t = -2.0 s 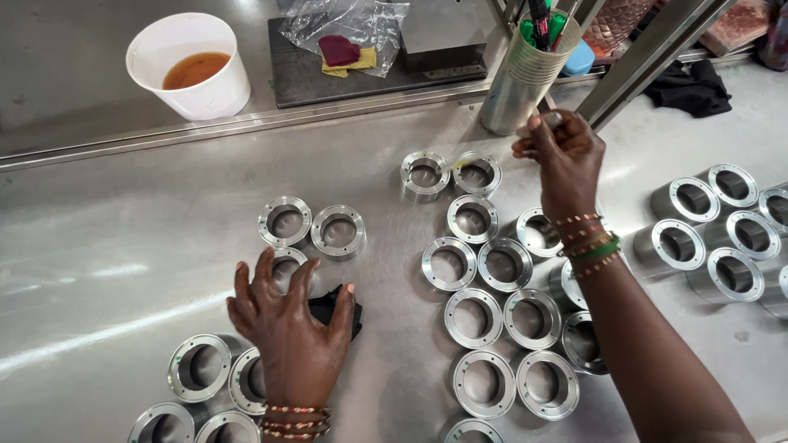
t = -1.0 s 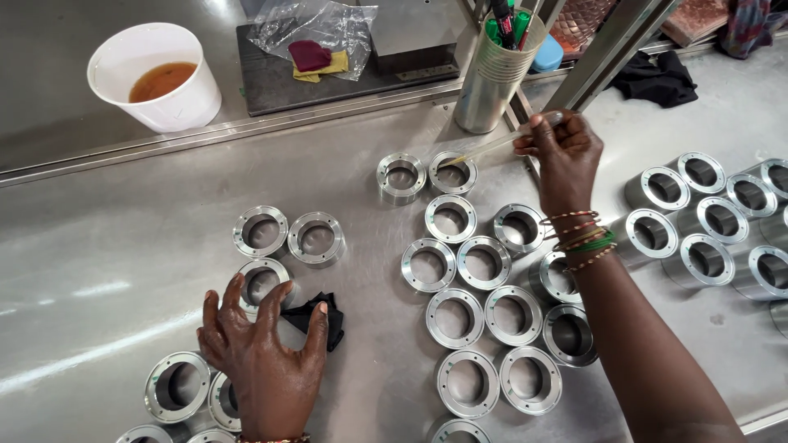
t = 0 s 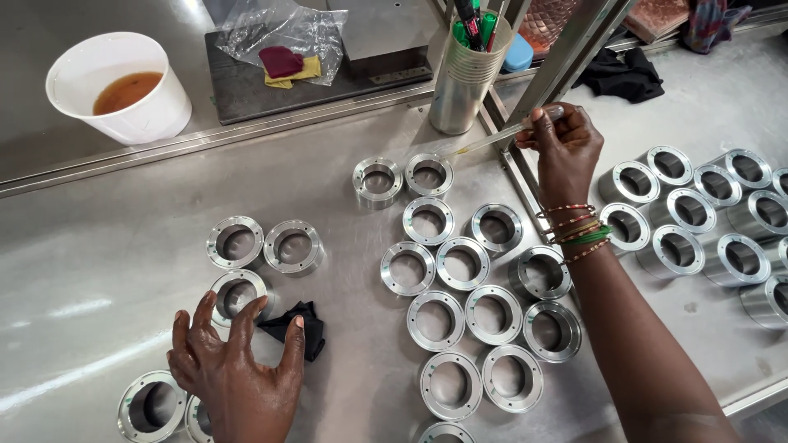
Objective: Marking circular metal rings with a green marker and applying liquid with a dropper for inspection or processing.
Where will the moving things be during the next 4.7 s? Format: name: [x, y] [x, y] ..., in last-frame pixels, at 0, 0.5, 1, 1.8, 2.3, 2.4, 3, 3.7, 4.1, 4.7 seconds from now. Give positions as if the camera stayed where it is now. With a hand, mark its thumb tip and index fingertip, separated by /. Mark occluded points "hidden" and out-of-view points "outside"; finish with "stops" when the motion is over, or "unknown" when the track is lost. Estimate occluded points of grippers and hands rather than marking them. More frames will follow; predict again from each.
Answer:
clear plastic dropper: [500, 135] [485, 172] [477, 173] [486, 202] [500, 182] [504, 180] [457, 203] [447, 226] [480, 221] [441, 182]
left hand: [298, 328]/[264, 309] [290, 331]/[254, 308] [264, 352]/[229, 334] [271, 354]/[237, 334] [266, 361]/[231, 342] [265, 360]/[231, 341] [252, 374]/[218, 358] [248, 377]/[211, 359] [248, 379]/[209, 364] [301, 355]/[267, 331]
right hand: [538, 111]/[539, 112] [522, 149]/[521, 148] [508, 150]/[508, 148] [529, 175]/[526, 170] [543, 157]/[543, 155] [543, 158]/[542, 157] [487, 179]/[486, 175] [473, 206]/[471, 197] [513, 197]/[510, 189] [468, 156]/[468, 150]

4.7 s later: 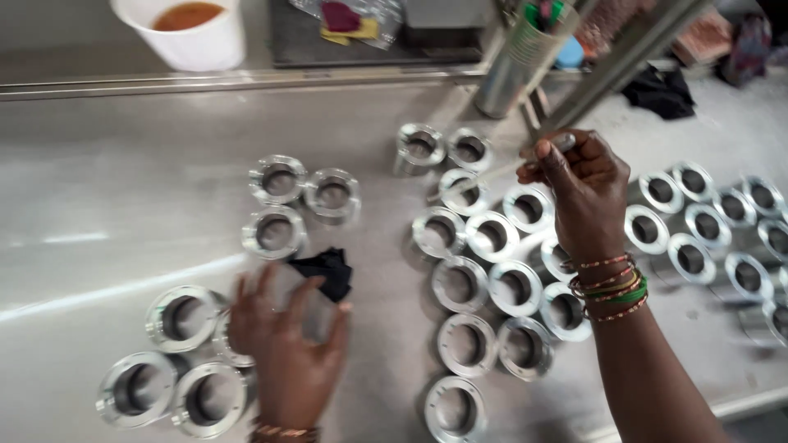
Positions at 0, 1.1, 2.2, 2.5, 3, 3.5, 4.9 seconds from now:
clear plastic dropper: [507, 167] outside [549, 281] [555, 266] [539, 253] [531, 256] [554, 302]
left hand: [346, 308]/[317, 281] [384, 301]/[368, 291] [296, 328]/[275, 327] [284, 341]/[257, 334] [276, 349]/[250, 343] [267, 357]/[245, 355] [283, 373]/[262, 370]
right hand: [542, 146]/[539, 142] outside [607, 260]/[594, 259] [614, 246]/[602, 246] [599, 230]/[590, 230] [587, 236]/[580, 236] [613, 280]/[602, 278]

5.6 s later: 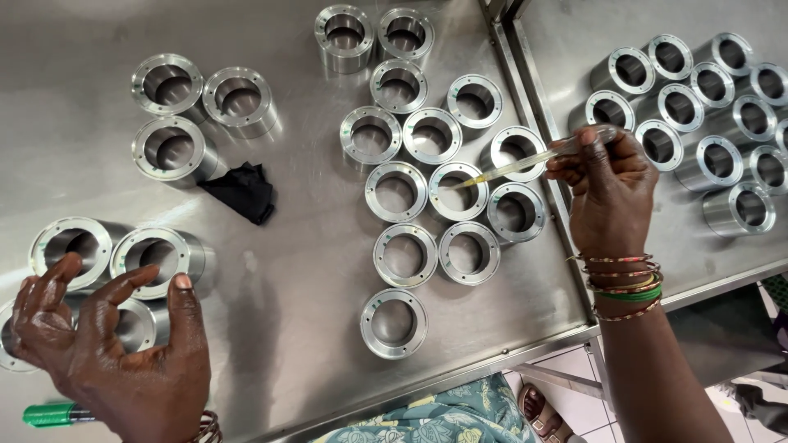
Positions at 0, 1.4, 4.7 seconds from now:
clear plastic dropper: [523, 164] [530, 128] [600, 126]
right hand: [592, 133]/[584, 136] [597, 99]/[591, 104] [662, 103]/[653, 109]

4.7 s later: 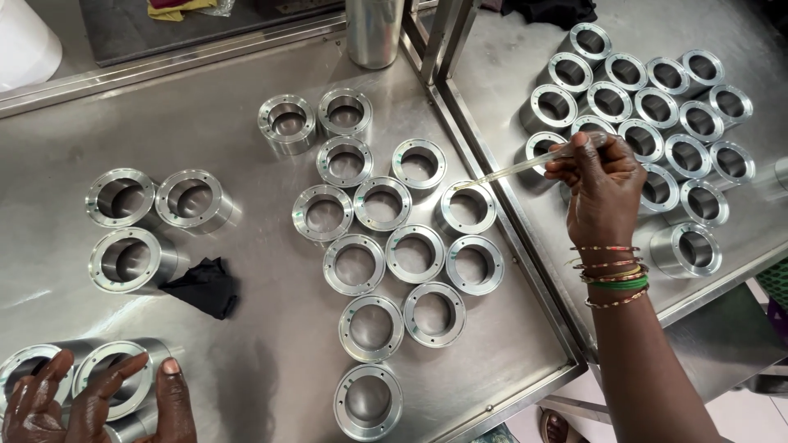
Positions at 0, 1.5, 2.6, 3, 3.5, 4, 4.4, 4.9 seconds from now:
clear plastic dropper: [534, 162] [521, 148] outside outside [516, 245] [492, 257] [513, 288] [544, 262]
right hand: [583, 135]/[577, 141] [605, 115]/[595, 115] outside outside [581, 206]/[568, 210] [546, 222]/[536, 224] [564, 251]/[551, 250] [606, 227]/[594, 227]

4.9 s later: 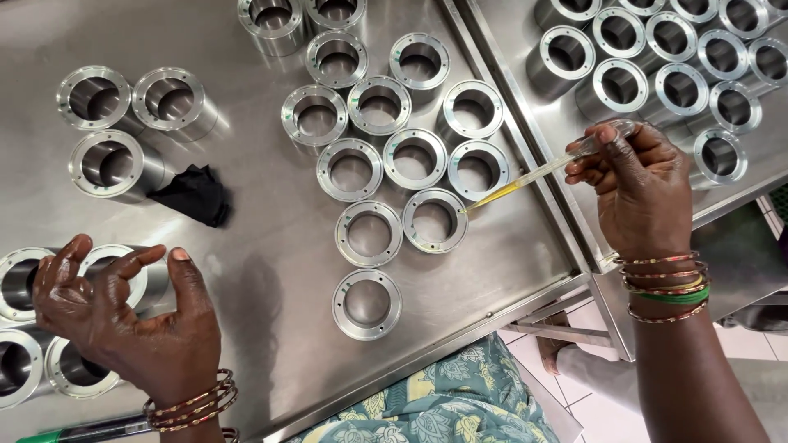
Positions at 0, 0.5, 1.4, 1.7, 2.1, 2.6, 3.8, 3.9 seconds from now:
clear plastic dropper: [544, 170] [454, 222] [441, 237] [453, 253] [414, 236] [469, 199] outside outside
left hand: [182, 263]/[169, 268] [168, 269]/[154, 271] [164, 276]/[149, 280] [172, 275]/[158, 277] [163, 282]/[152, 285] [158, 283]/[146, 284] [77, 311]/[55, 321] [46, 329]/[20, 339]
right hand: [615, 131]/[601, 133] [511, 178]/[495, 177] [490, 186]/[476, 190] [497, 207]/[482, 206] [463, 194]/[452, 192] [530, 157]/[519, 152] outside outside

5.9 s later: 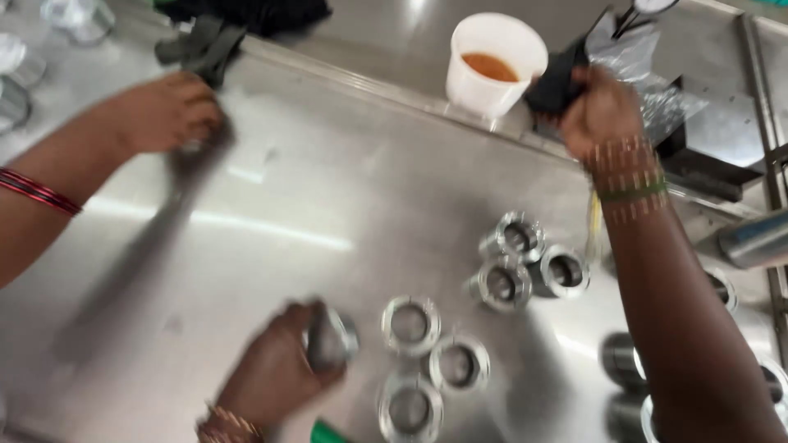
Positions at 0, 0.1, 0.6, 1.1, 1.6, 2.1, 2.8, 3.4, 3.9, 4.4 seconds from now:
small black cloth: [557, 81] [516, 215] [467, 358] [454, 325] [584, 299] [454, 328] [623, 326] [505, 353] [644, 322] [535, 320]
shiny metal ring: [329, 340] [341, 327] [483, 435] [436, 365] [197, 219] stops
shiny metal ring: [410, 324] [410, 324] [410, 324] [416, 323] [420, 323] [421, 335] [218, 155] stops
shiny metal ring: [458, 365] [458, 365] [458, 365] [458, 365] [458, 365] [458, 365] [458, 365] [493, 393] [322, 247] [260, 209]
shiny metal ring: [501, 284] [501, 284] [501, 284] [501, 284] [501, 284] [501, 284] [501, 284] [501, 284] [501, 284] [518, 314]
left hand: [344, 373]/[324, 302] [370, 350]/[342, 275] [477, 417]/[439, 353] [430, 357]/[405, 292] [404, 367]/[439, 292] [420, 340]/[385, 314] [437, 300]/[394, 230] [455, 347]/[423, 312] [348, 261]/[329, 213] [501, 343]/[524, 286]
right hand: [578, 71]/[561, 66] [536, 196]/[519, 181] [466, 333]/[445, 311] [468, 309]/[444, 286] [593, 281]/[592, 264] [440, 302]/[413, 297] [620, 305]/[607, 281] [497, 317]/[461, 308] [638, 302]/[623, 281] [532, 287]/[519, 272]

